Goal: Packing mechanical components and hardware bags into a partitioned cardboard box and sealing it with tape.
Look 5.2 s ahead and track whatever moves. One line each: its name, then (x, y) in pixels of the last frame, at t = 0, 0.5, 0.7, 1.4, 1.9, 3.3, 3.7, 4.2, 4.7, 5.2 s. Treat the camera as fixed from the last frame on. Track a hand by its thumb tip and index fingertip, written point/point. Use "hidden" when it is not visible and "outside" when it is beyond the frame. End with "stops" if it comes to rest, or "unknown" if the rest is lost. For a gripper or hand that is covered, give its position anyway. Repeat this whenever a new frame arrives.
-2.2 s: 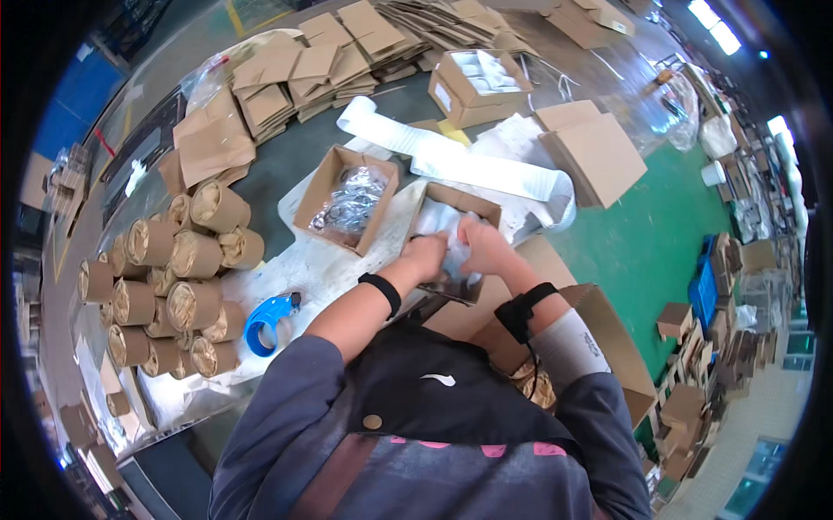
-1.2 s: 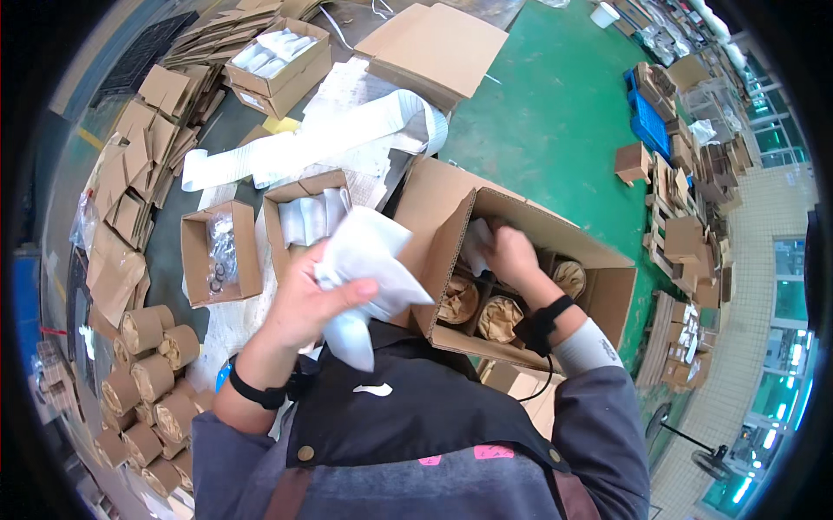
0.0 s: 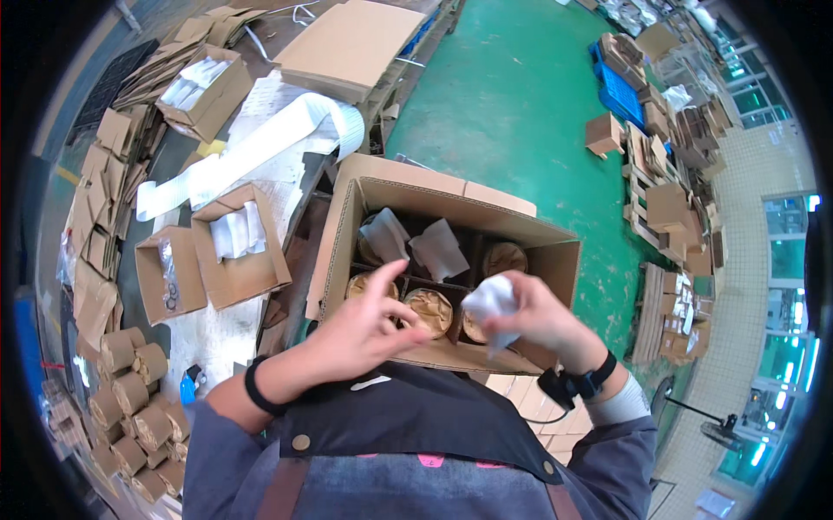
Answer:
small open cardboard box: (241, 247) (241, 247) (241, 247) (241, 247) (241, 247) (241, 247) (241, 247) (251, 265) hidden hidden
white wrapped packet: (492, 309) (512, 266) hidden hidden hidden (511, 261) stops
white wrapped packet: hidden hidden hidden hidden (251, 213) (477, 321) stops
white wrapped packet: hidden hidden hidden hidden hidden (432, 317) (391, 328) stops
white wrapped packet: hidden hidden hidden hidden hidden (329, 344) (378, 291) hidden hidden hidden
left hand: (421, 336)/(408, 279) (236, 258)/(235, 242) (246, 240)/(236, 219) (274, 225)/(269, 217) (281, 246)/(271, 229) (324, 377)/(311, 282) (256, 312)/(243, 279) (251, 308)/(248, 297) unknown
right hand: (485, 325)/(485, 289) (516, 275)/(528, 262) (447, 273)/(459, 281) (282, 221)/(282, 205) (250, 234)/(241, 188) (427, 296)/(440, 279) (386, 317)/(395, 293) (406, 308)/(402, 290) (391, 266)/(396, 260) (400, 260)/(396, 236)

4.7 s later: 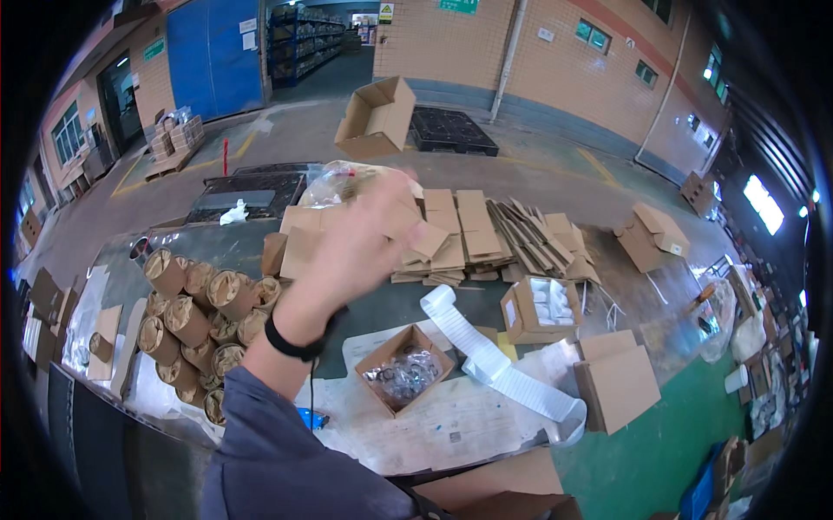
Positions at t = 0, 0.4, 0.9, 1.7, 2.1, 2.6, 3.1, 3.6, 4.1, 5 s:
long white label strip: (495, 367) (495, 367) (493, 374) (548, 437) (488, 450) (503, 437) (500, 431) (494, 437) (489, 433) (483, 439)
left hand: (425, 244)/(414, 195) (425, 483)/(443, 459) (488, 332)/(475, 313) (518, 487)/(542, 486) (486, 509)/(503, 512) (497, 486)/(515, 478) (526, 485)/(535, 489) (490, 445)/(515, 475) (494, 491)/(502, 470) (480, 497)/(489, 481)
right hand: outside outside outside (594, 496)/(588, 476) (543, 504)/(536, 489) (556, 498)/(588, 467) outside/(561, 490) outside outside/(539, 515) outside/(537, 516)

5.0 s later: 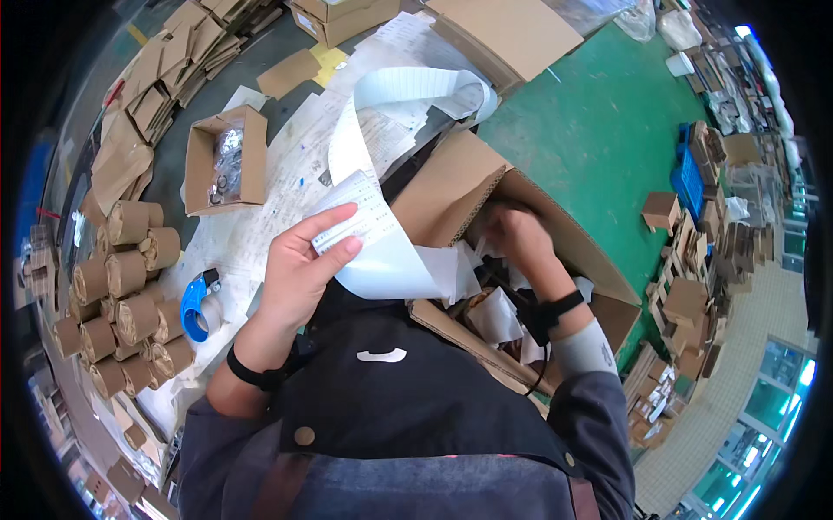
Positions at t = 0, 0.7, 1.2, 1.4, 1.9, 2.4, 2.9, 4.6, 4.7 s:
long white label strip: (351, 162) (372, 171) (378, 170) (373, 183) (397, 185) (397, 173) (412, 193) stops
left hand: (350, 239)/(354, 210) (403, 270)/(430, 261) (380, 255)/(382, 216) (412, 287)/(410, 228) (412, 278)/(442, 272) (399, 257)/(390, 201) (441, 326)/(451, 285) (446, 328)/(461, 265) (448, 331)/(464, 268)
right hand: (490, 232)/(492, 222) (464, 304)/(452, 294) (530, 262)/(538, 234) (522, 264)/(535, 222) (478, 317)/(467, 304) (505, 309)/(505, 275) (483, 324)/(472, 283) (504, 317)/(511, 247) (501, 319)/(506, 252)

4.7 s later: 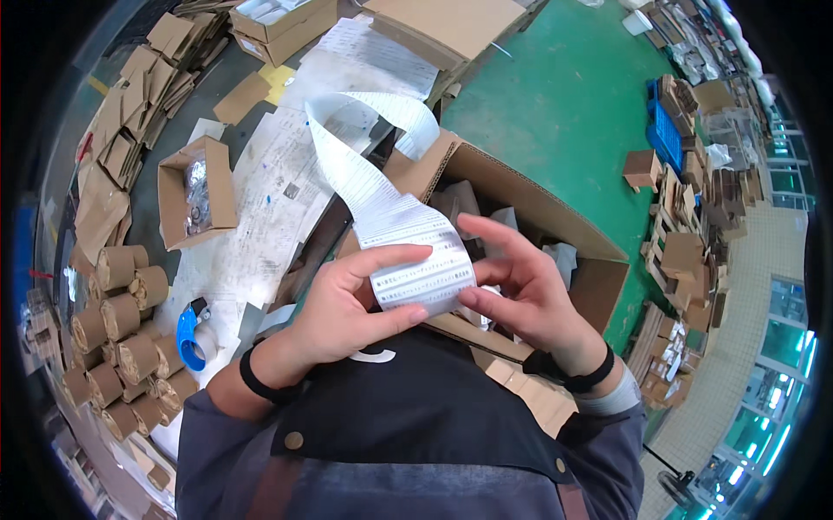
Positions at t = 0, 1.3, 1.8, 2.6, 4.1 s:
long white label strip: (358, 182) (313, 88) (299, 88) stops
clear hardware bag with ring: hidden hidden hidden (202, 175) (419, 259)
left hand: (419, 315)/(427, 249) (238, 51)/(252, 50) (221, 194)/(211, 165) (195, 151)/(200, 138) (392, 212)/(422, 211)
right hand: (473, 296)/(469, 227) (560, 295)/(565, 275) (616, 354)/(621, 335) (529, 288)/(522, 254) (445, 259)/(445, 236)

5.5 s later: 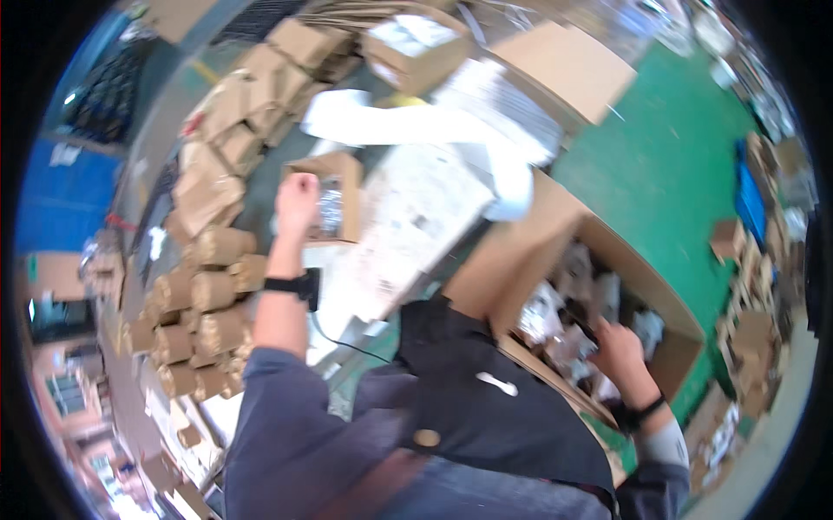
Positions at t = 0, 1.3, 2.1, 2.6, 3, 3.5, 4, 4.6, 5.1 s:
large partitioned cardboard box: (592, 325) (592, 325) (592, 325) (592, 325) (592, 325) (592, 325) (592, 325) (592, 325) (577, 333)
flat cardboard sheet: (569, 70) (569, 70) (569, 70) (569, 70) (564, 60) (694, 314) (621, 319) (577, 316) (577, 316)
clear hardware bag with ring: hidden (331, 183) (614, 366) (612, 373) (616, 374) (616, 374) (616, 374) hidden hidden
left hand: (320, 179)/(317, 179) (329, 188)/(321, 185) (582, 300)/(589, 291) (596, 149)/(598, 123) (571, 113)/(571, 99) (769, 262)/(764, 225) (616, 336)/(620, 318) (554, 352)/(571, 327) (562, 387)/(588, 388)
right hand: (587, 357)/(597, 332) (599, 352)/(608, 319) (618, 363)/(622, 359) (612, 378)/(615, 369) (669, 437)/(675, 426) (735, 406)/(764, 365) (651, 378)/(659, 346) (658, 386)/(660, 362) (600, 357)/(625, 326)

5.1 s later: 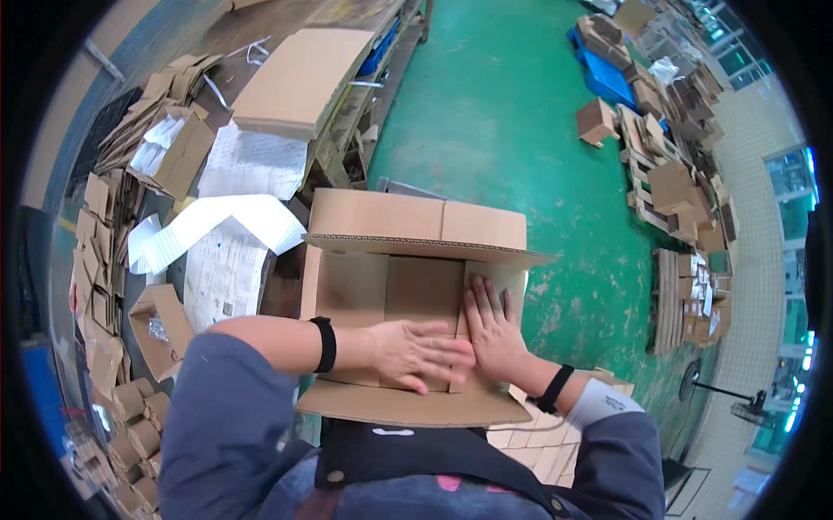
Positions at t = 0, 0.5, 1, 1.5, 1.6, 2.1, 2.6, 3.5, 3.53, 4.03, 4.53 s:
large partitioned cardboard box: (419, 325) (418, 318) (401, 322) (411, 314) (418, 319) (410, 314) stops
blue tape dispenser: (201, 438) (201, 438) (201, 438) (201, 438) (201, 438) (201, 438) (201, 438) (217, 393) (220, 397) (492, 323) (472, 332)
left hand: (427, 389)/(461, 375) (429, 385)/(460, 379) (387, 411)/(397, 375) (388, 306)/(390, 270) (389, 306)/(392, 270) (443, 351)/(441, 312) (403, 311)/(392, 284) (180, 406)/(176, 402) (181, 408)/(177, 405) (385, 327)/(376, 306) (398, 316)/(396, 303)
right hand: (460, 335)/(470, 290) (431, 205)/(436, 204) (414, 284)/(423, 238) (453, 326)/(464, 278) (454, 323)/(467, 275) (457, 324)/(465, 270) (459, 312)/(455, 269) (237, 396)/(238, 384) (234, 396)/(237, 387) (536, 275)/(535, 310) (502, 303)/(511, 318)

